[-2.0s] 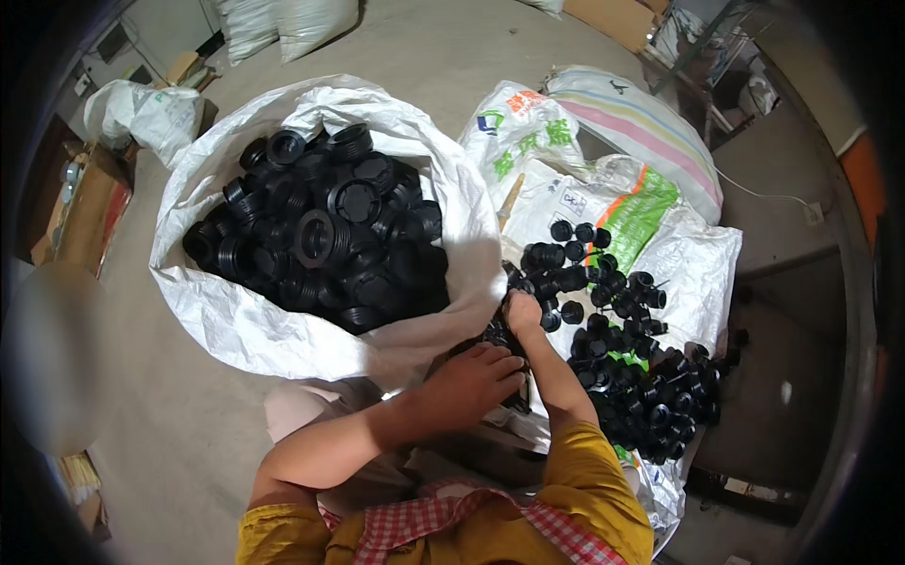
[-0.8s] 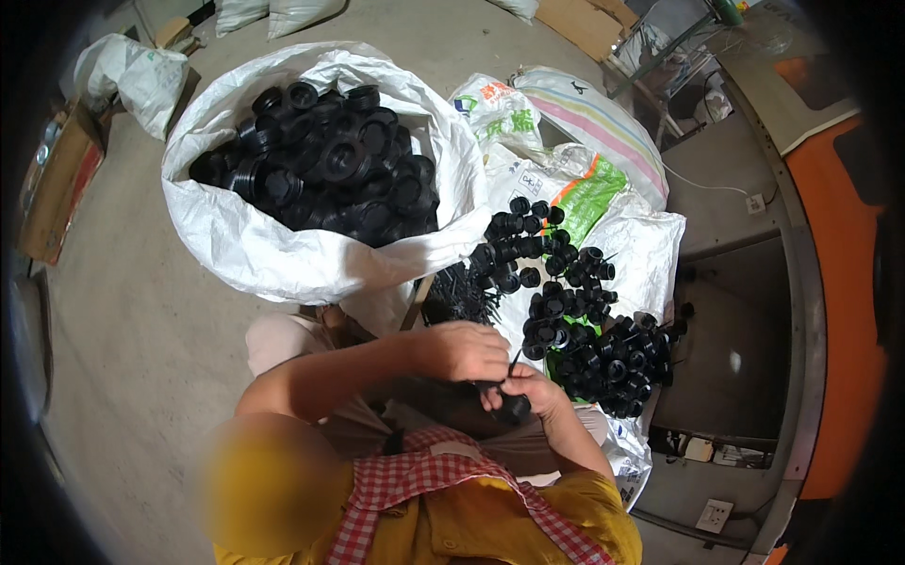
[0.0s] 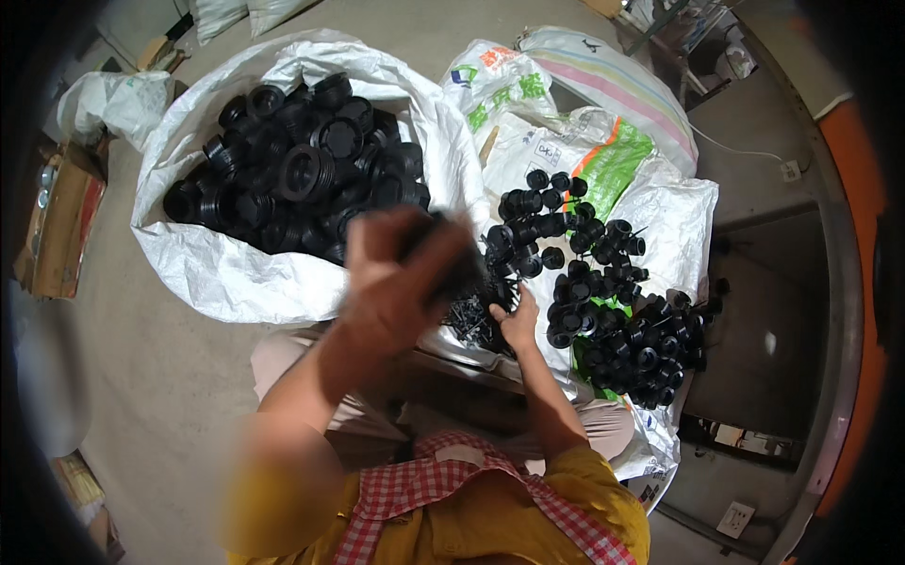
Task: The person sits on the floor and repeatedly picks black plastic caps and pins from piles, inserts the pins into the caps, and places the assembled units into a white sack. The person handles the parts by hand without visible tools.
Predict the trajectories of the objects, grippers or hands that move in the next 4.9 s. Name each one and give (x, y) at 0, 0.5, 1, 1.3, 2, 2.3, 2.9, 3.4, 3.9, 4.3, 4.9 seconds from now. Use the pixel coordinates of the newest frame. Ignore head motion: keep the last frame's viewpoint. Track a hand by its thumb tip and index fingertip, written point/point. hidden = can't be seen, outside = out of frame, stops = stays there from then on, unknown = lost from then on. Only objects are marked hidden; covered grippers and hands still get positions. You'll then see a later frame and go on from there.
black plastic cap pair: hidden (525, 270) (504, 325) (496, 375) (519, 304) (384, 164) hidden hidden hidden hidden hidden
black plastic cap pair: hidden hidden hidden hidden hidden hidden hidden (563, 279) (527, 315) (498, 347) (494, 359)
left hand: (435, 281)/(462, 227) (507, 335)/(524, 305) (495, 330)/(501, 314) (482, 352)/(490, 340) (501, 327)/(527, 310) (429, 221)/(431, 162) (495, 266)/(511, 229) (512, 308)/(526, 289) (498, 315)/(523, 288) (483, 361)/(518, 298) (482, 361)/(480, 347)
right hand: (495, 306)/(522, 282) (528, 275)/(538, 272) (523, 343)/(550, 319) (491, 367)/(492, 373) (528, 300)/(530, 281) (510, 266)/(523, 243) (514, 242)/(516, 207) (555, 289)/(582, 276) (522, 335)/(569, 326) (501, 372)/(508, 353) (506, 368)/(511, 366)

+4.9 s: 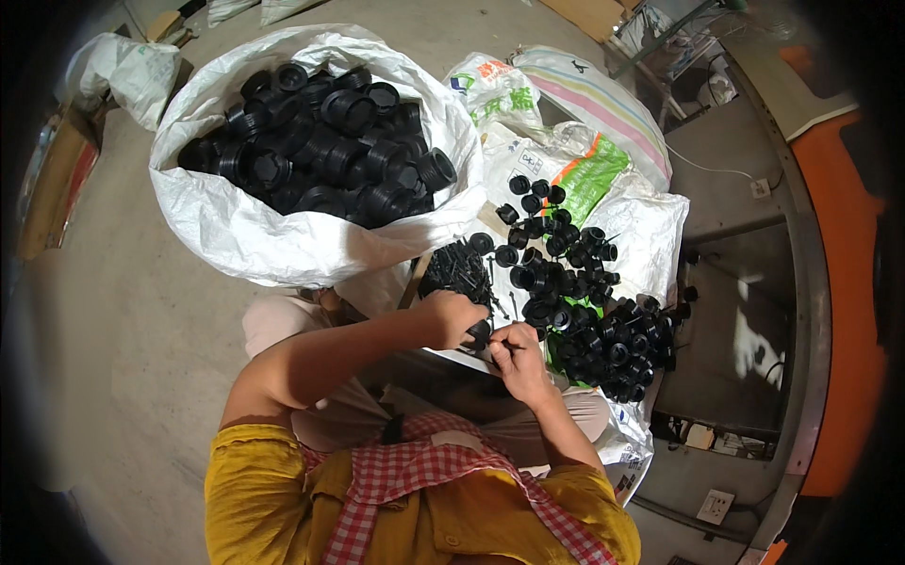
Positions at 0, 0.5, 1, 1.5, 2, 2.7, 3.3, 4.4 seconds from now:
black plastic cap pair: (479, 336) (483, 263) (497, 296) (393, 152) hidden hidden hidden hidden
black plastic cap pair: hidden hidden hidden (507, 258) (504, 275) (494, 321) (489, 311) hidden
left hand: (468, 338)/(466, 325) (484, 279)/(499, 260) (498, 319)/(518, 294) (412, 196)/(413, 147) (527, 282)/(538, 228) (489, 345)/(500, 319) (501, 309)/(505, 284) (501, 301)/(486, 275)
right hand: (491, 343)/(496, 343) (572, 382)/(552, 392) (509, 291)/(507, 285) (492, 263)/(519, 254) (530, 273)/(525, 269) (502, 338)/(505, 329) (514, 284)/(510, 275) (497, 311)/(498, 303)

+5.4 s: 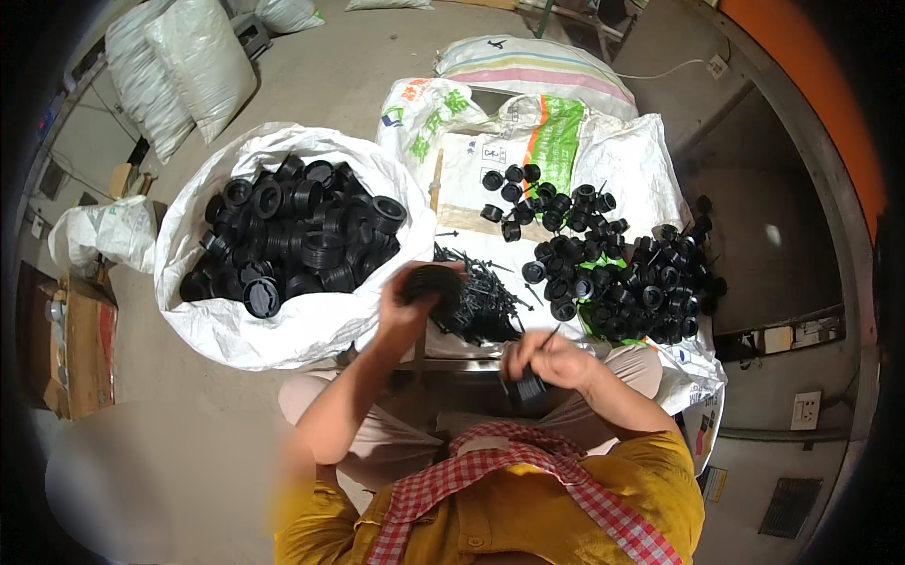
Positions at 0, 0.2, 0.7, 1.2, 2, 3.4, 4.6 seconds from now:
black plastic cap pair: (430, 287) (491, 318) (354, 256) hidden hidden hidden hidden
black plastic cap pair: hidden hidden hidden (526, 209) (500, 284) (509, 330) hidden
left hand: (442, 298)/(450, 270) (487, 337)/(503, 301) (366, 260)/(348, 220) (343, 242)/(320, 221) (347, 247)/(332, 219) (492, 319)/(502, 292) (478, 282)/(469, 265)
right hand: (535, 361)/(527, 365) (524, 296)/(516, 295) (484, 311)/(490, 283) (531, 194)/(541, 181) (491, 268)/(493, 260) (552, 299)/(536, 316) (524, 313)/(540, 299)

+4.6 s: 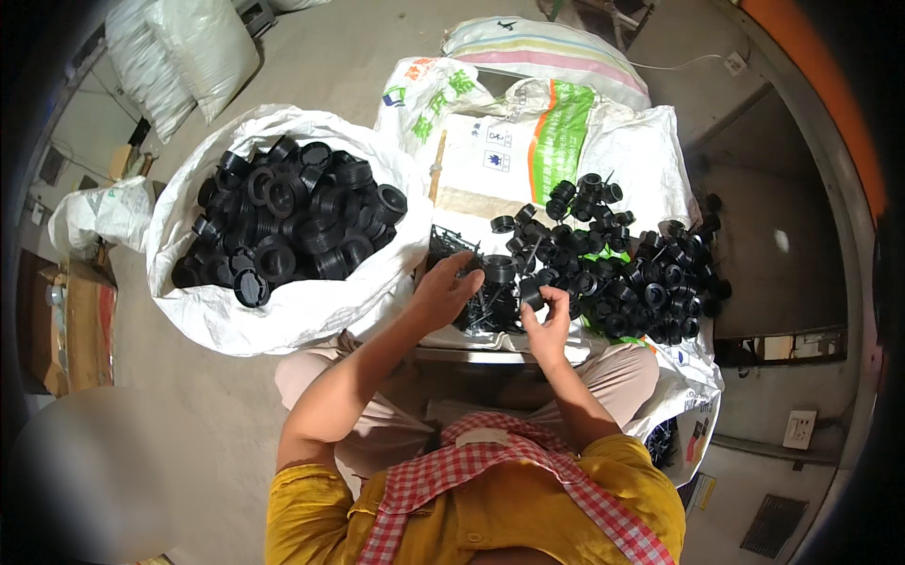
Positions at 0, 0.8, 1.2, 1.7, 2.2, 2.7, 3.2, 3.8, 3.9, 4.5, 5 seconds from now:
black plastic cap pair: (532, 292) (487, 318) (472, 289) (445, 265) hidden hidden hidden hidden hidden hidden hidden
black plastic cap pair: hidden hidden hidden hidden (532, 256) (487, 290) (472, 314) (494, 375) (494, 381) (488, 317) (254, 215)
left hand: (476, 273)/(468, 255) (482, 326)/(493, 310) (482, 299)/(490, 279) (436, 274)/(451, 235) (341, 232)/(327, 198) (480, 284)/(469, 259) (471, 325)/(476, 305) (474, 380)/(498, 352) (474, 385)/(500, 359) (489, 322)/(503, 299) (285, 211)/(246, 180)
right hand: (522, 307)/(540, 293) (501, 331)/(504, 323) (549, 325)/(538, 338) (494, 292)/(512, 269) (523, 266)/(540, 259) (502, 323)/(509, 306) (499, 327)/(499, 319) (508, 373)/(500, 395) (510, 381)/(505, 402) (518, 296)/(511, 308) (485, 282)/(499, 254)

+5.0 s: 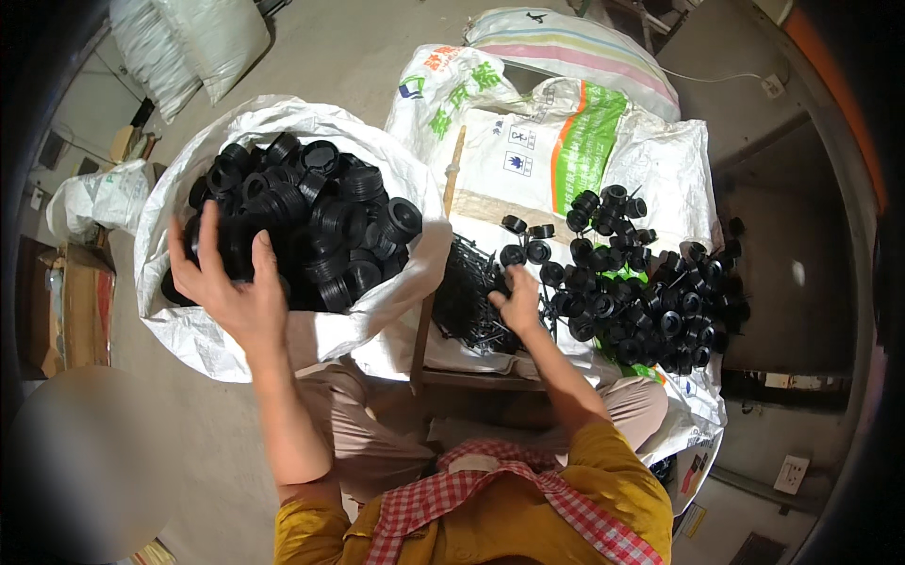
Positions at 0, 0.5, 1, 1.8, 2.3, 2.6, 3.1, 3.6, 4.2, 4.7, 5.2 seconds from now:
black plastic cap pair: (525, 254) (514, 264) (500, 341) (465, 337) (476, 335) (383, 280) hidden hidden hidden hidden hidden
black plastic cap pair: (527, 227) (527, 227) (527, 227) (527, 227) (527, 227) (527, 227) (527, 227) (523, 226) (506, 313) (476, 406) (437, 433)
left hand: (270, 240)/(220, 207) (426, 298)/(430, 270) (476, 344)/(489, 320) (473, 336)/(487, 305) (480, 335)/(488, 289) (404, 298)/(412, 272) (304, 230)/(247, 195) (472, 328)/(485, 307) (494, 328)/(498, 284) (494, 381)/(513, 344) (479, 366)/(487, 357)
right hand: (494, 296)/(511, 267) (513, 273)/(517, 274) (508, 352)/(522, 327) (557, 363)/(543, 367) (503, 325)/(507, 321) (504, 301)/(512, 282) (504, 262)/(513, 254) (501, 261)/(508, 252) (535, 340)/(521, 339) (515, 370)/(561, 313) (555, 414)/(551, 422)

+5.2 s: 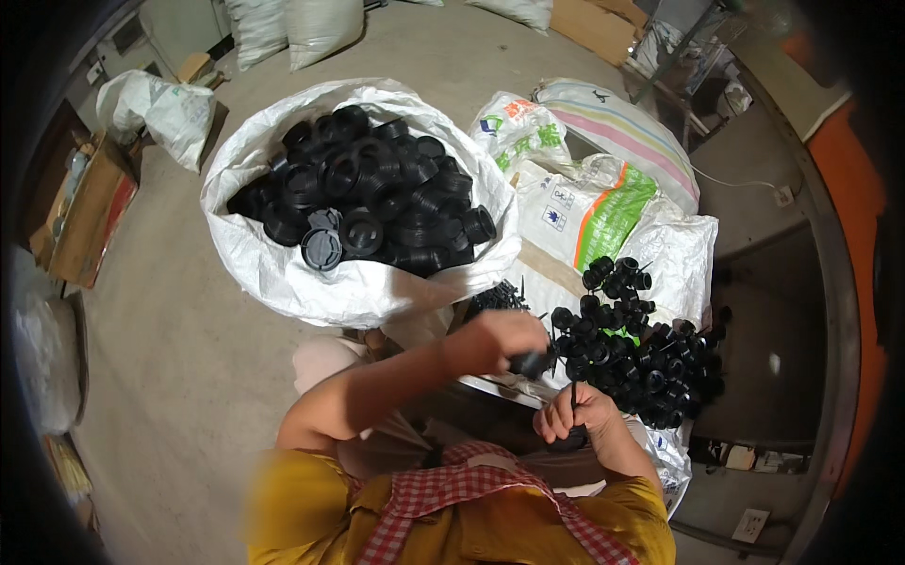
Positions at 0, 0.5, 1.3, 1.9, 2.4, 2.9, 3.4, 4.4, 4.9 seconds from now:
large white woven sack of black caps: (359, 202) (359, 202) (349, 190) (357, 183) (353, 196) stops
black plastic cap pair: (532, 362) (538, 336) hidden hidden hidden hidden hidden hidden hidden
black plastic cap pair: hidden hidden hidden hidden hidden (628, 278) (584, 276) (541, 324) (548, 392)
left hand: (523, 352)/(535, 344) (525, 348)/(544, 322) (396, 183)/(384, 145) (190, 143)/(188, 124) (490, 392)/(507, 372) (465, 390)/(465, 387) (466, 399)/(470, 392) (530, 342)/(532, 310) (536, 396)/(556, 380)
right hand: (575, 404)/(568, 414) (549, 324)/(550, 314) (482, 222)/(486, 200) (489, 216)/(493, 209) (556, 296)/(555, 307) (632, 301)/(643, 295) (594, 279)/(596, 282) (559, 345)/(563, 335) (578, 422)/(572, 429)

